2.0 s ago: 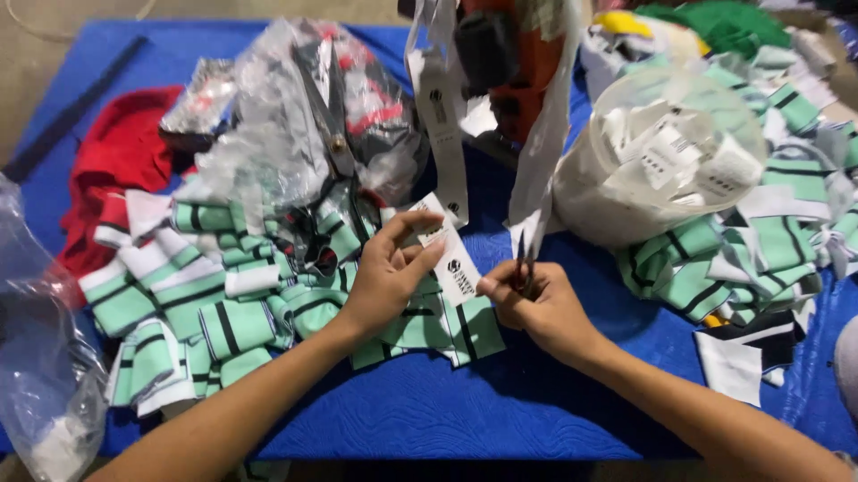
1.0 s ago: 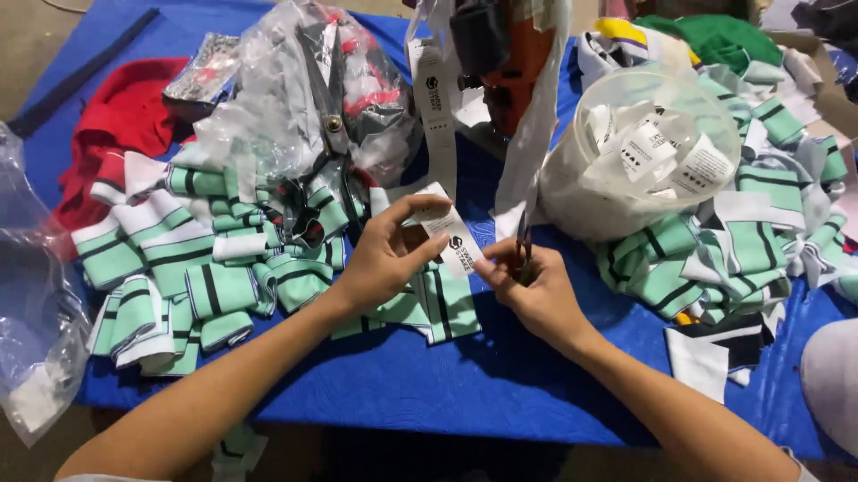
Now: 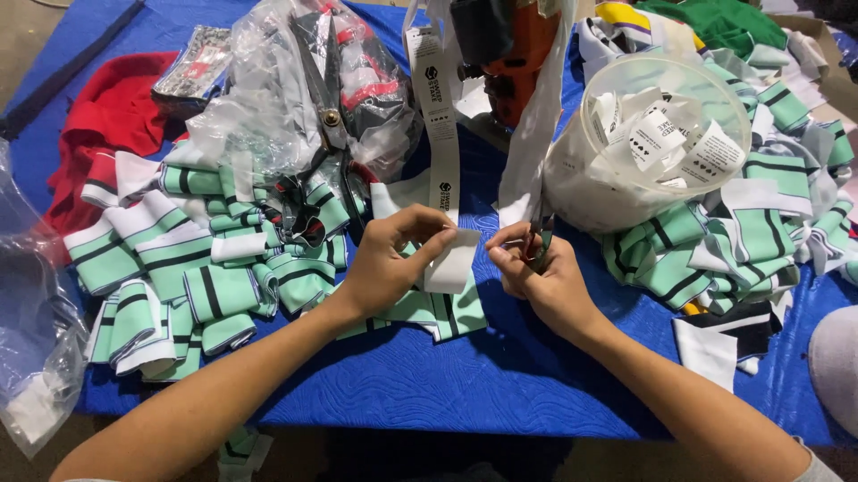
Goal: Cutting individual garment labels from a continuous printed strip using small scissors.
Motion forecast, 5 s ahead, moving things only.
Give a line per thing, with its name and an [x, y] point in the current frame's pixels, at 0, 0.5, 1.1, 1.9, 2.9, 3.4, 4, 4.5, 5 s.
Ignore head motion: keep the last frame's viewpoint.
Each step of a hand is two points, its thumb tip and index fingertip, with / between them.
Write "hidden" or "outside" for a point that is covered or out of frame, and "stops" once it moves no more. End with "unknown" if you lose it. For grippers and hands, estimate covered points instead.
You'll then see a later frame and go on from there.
white printed label strip: [445, 194] [445, 191] [446, 212] [447, 201] [458, 192] [452, 188] [455, 190] stops
small black thread snips: [539, 238] [540, 202] [529, 207] [515, 237] [531, 233] [513, 220] [507, 237] [500, 254] [492, 269]
left hand: [452, 238]/[457, 228] [456, 243]/[461, 238] [442, 231]/[440, 225] [454, 238]/[461, 240] [471, 259]/[469, 206] [447, 242]/[451, 208] [454, 251]/[466, 238] [459, 257]/[467, 222] [466, 277]/[479, 238]
right hand: [494, 252]/[488, 247] [526, 229]/[491, 232] [524, 226]/[497, 247] [483, 260]/[478, 255] [492, 255]/[488, 248] [524, 225]/[475, 232] [524, 246]/[486, 239] [516, 261]/[491, 269] [513, 258]/[493, 264]

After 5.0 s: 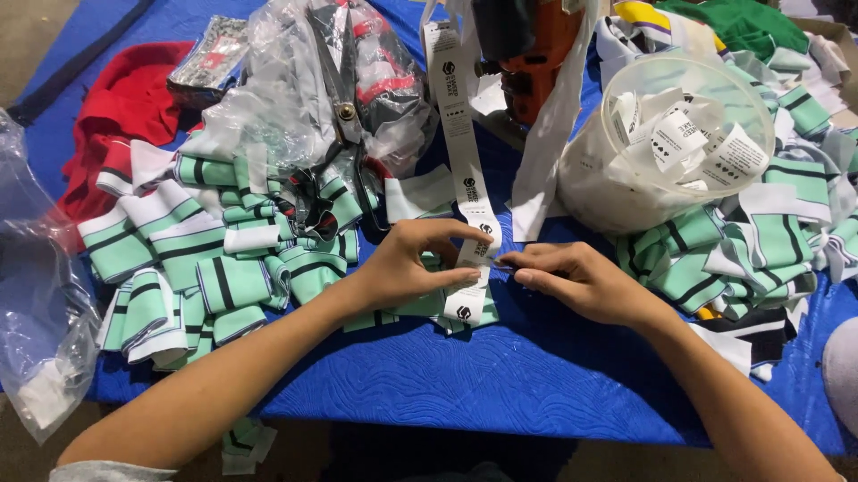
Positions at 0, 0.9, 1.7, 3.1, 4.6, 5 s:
small black thread snips: [504, 266] [547, 253] [555, 264] [567, 267] [564, 257] [564, 251]
left hand: [478, 273]/[493, 235] [484, 264]/[486, 250] [491, 264]/[497, 254] [487, 264]/[494, 258] [481, 250]/[490, 250] [494, 268]/[498, 240]
right hand: [526, 256]/[504, 261] [504, 271]/[506, 257] [506, 271]/[506, 262] [510, 273]/[509, 266] [509, 262]/[504, 256] [507, 255]/[505, 248]

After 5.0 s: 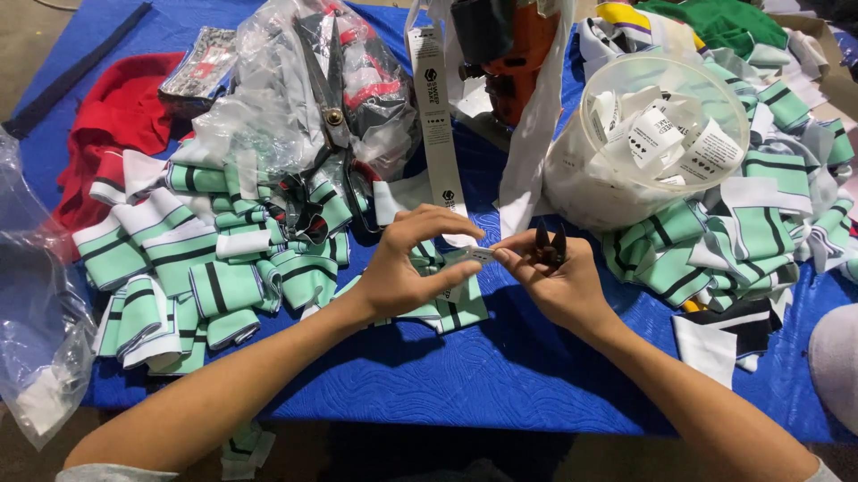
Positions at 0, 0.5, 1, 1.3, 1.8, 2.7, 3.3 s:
small black thread snips: [550, 248] [514, 230] [510, 242] [509, 248] [508, 246] [500, 241] [496, 239]
left hand: [481, 266]/[483, 239] [451, 216]/[459, 216] [450, 220]/[458, 217] [454, 224]/[461, 220] [467, 237]/[470, 234] [469, 240]/[472, 239] [467, 244]/[471, 239]
right hand: [495, 253]/[492, 247] [525, 245]/[484, 235] [500, 252]/[503, 207] [498, 255]/[497, 218] [494, 255]/[497, 220] [497, 253]/[496, 224] [492, 258]/[496, 229]

